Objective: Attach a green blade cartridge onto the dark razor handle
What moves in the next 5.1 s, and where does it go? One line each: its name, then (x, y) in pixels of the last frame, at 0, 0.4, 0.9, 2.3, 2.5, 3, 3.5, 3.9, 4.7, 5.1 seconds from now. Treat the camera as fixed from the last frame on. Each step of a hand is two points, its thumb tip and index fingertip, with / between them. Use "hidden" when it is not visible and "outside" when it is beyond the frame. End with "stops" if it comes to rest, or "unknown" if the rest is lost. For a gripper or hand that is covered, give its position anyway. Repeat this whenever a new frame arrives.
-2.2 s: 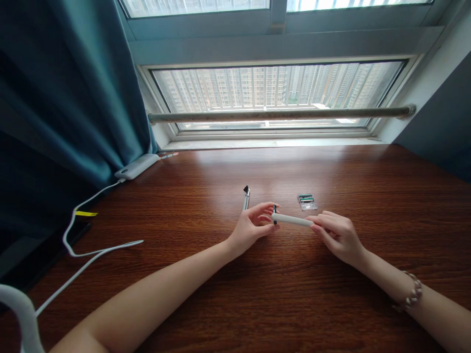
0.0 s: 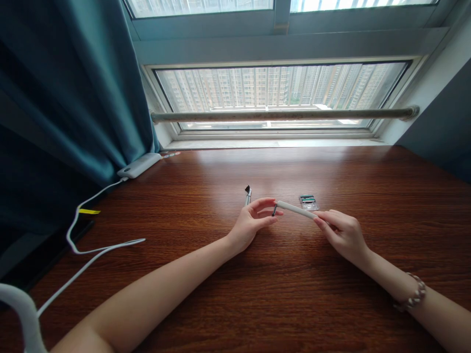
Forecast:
white toothbrush: (302, 211) (299, 216) (303, 214) (302, 212) (300, 215) (302, 214) (302, 211) (301, 218) (308, 199) (301, 214)
left hand: (278, 220)/(276, 201) (279, 225)/(275, 201) (279, 227)/(278, 205) (277, 217)/(277, 204) (277, 218)/(278, 210) (277, 219)/(277, 210) (276, 219)/(275, 205) (279, 225)/(275, 200) (280, 228)/(277, 204) (281, 230)/(278, 204)
right hand: (317, 221)/(311, 218) (313, 225)/(308, 221) (318, 223)/(309, 220) (317, 221)/(312, 217) (315, 223)/(309, 220) (316, 222)/(310, 219) (316, 221)/(310, 219) (315, 225)/(308, 222) (318, 213)/(315, 208) (314, 220)/(306, 214)

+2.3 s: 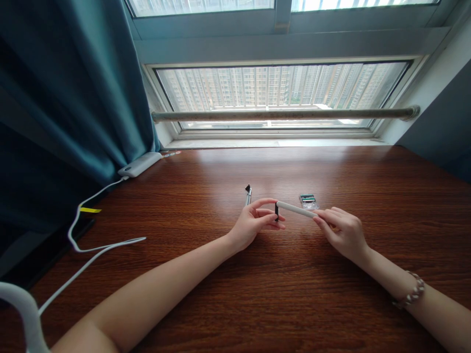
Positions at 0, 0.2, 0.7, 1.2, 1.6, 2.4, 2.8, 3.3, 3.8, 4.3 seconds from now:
green blade cartridge: (277, 212) (276, 211) (276, 210) (276, 209) (277, 211) (278, 212) (278, 215) (277, 214) (259, 197) (262, 195)
white toothbrush: (302, 211) (300, 215) (303, 214) (302, 210) (301, 217) (308, 199) (302, 213) (298, 209) (303, 242) (303, 242)
left hand: (277, 216)/(278, 203) (277, 217)/(278, 209) (277, 218)/(278, 209) (277, 218)/(276, 204) (279, 224)/(275, 199) (281, 227)/(277, 203) (281, 229)/(279, 203) (281, 227)/(276, 197) (263, 206)/(260, 184) (266, 205)/(262, 187)
right hand: (317, 220)/(312, 216) (315, 222)/(309, 219) (316, 221)/(310, 218) (316, 221)/(310, 218) (315, 224)/(308, 221) (318, 212)/(315, 207) (314, 220)/(306, 213) (304, 226)/(298, 209) (261, 202)/(261, 199) (267, 202)/(263, 196)

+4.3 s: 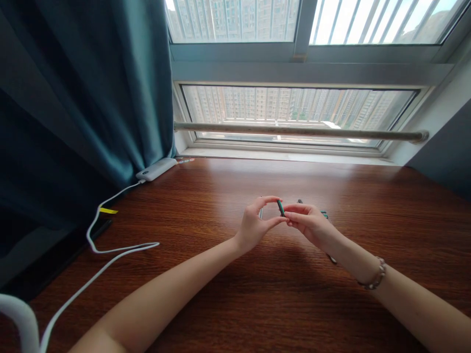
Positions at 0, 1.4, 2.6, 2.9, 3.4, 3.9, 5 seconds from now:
left hand: (285, 219)/(281, 200) (291, 224)/(285, 205) (281, 207)/(289, 227) (287, 213)/(293, 216) (285, 212)/(292, 214) (281, 207)/(285, 210) (285, 217)/(291, 220)
right hand: (287, 215)/(282, 210) (288, 222)/(282, 203) (288, 228)/(281, 205) (287, 222)/(284, 206) (286, 220)/(283, 210) (288, 223)/(280, 208) (283, 227)/(280, 211)

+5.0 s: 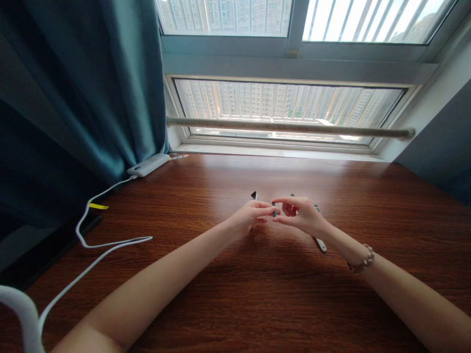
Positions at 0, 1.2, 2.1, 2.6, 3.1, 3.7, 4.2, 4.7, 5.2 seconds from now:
green blade cartridge: (274, 209) (280, 201) (292, 191) (293, 197) (291, 198) (292, 201) stops
dark and silver razor handle: (255, 197) (243, 209) (281, 212) (283, 219) (282, 222) (281, 225) stops
left hand: (276, 209)/(282, 213) (240, 196)/(234, 192) (275, 200)/(289, 211) (285, 209)/(289, 222) stops
right hand: (274, 219)/(271, 204) (278, 209)/(278, 198) (302, 195)/(284, 189) (302, 203)/(284, 193) (302, 204)/(281, 195) (301, 208)/(282, 196) (300, 209)/(282, 197) (295, 212)/(283, 197) (300, 208)/(286, 198)

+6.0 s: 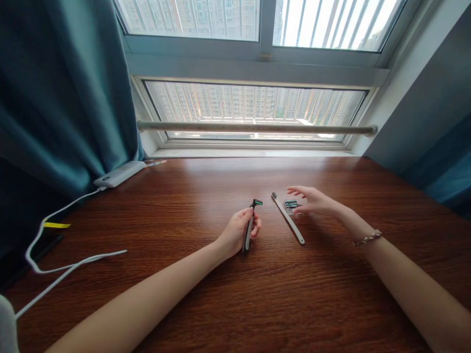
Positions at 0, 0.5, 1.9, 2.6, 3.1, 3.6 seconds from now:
green blade cartridge: (258, 202) (258, 200) (255, 203) (255, 202) (273, 202) (334, 191)
dark and silver razor handle: (249, 228) (249, 226) (247, 229) (248, 230) (283, 233) (340, 212)
white toothbrush: (288, 219) (288, 219) (287, 220) (366, 215) (383, 223) (383, 223)
clear plastic cartridge case: (292, 207) (313, 201) (371, 205) stops
left hand: (253, 209)/(256, 218) (254, 208)/(258, 216) (252, 209)/(256, 216) (257, 212)/(258, 218) (280, 211)/(284, 218) (285, 230)/(289, 235)
right hand: (295, 211)/(287, 190) (318, 207)/(310, 184) (289, 229)/(293, 234) (371, 225)/(372, 228) (299, 242)/(298, 236) (339, 221)/(340, 228)

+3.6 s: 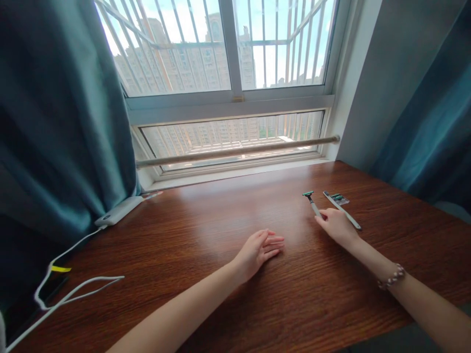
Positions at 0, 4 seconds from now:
left hand: (269, 230)/(273, 235) (237, 264)/(250, 248)
right hand: (316, 217)/(319, 223) (244, 287)/(230, 268)

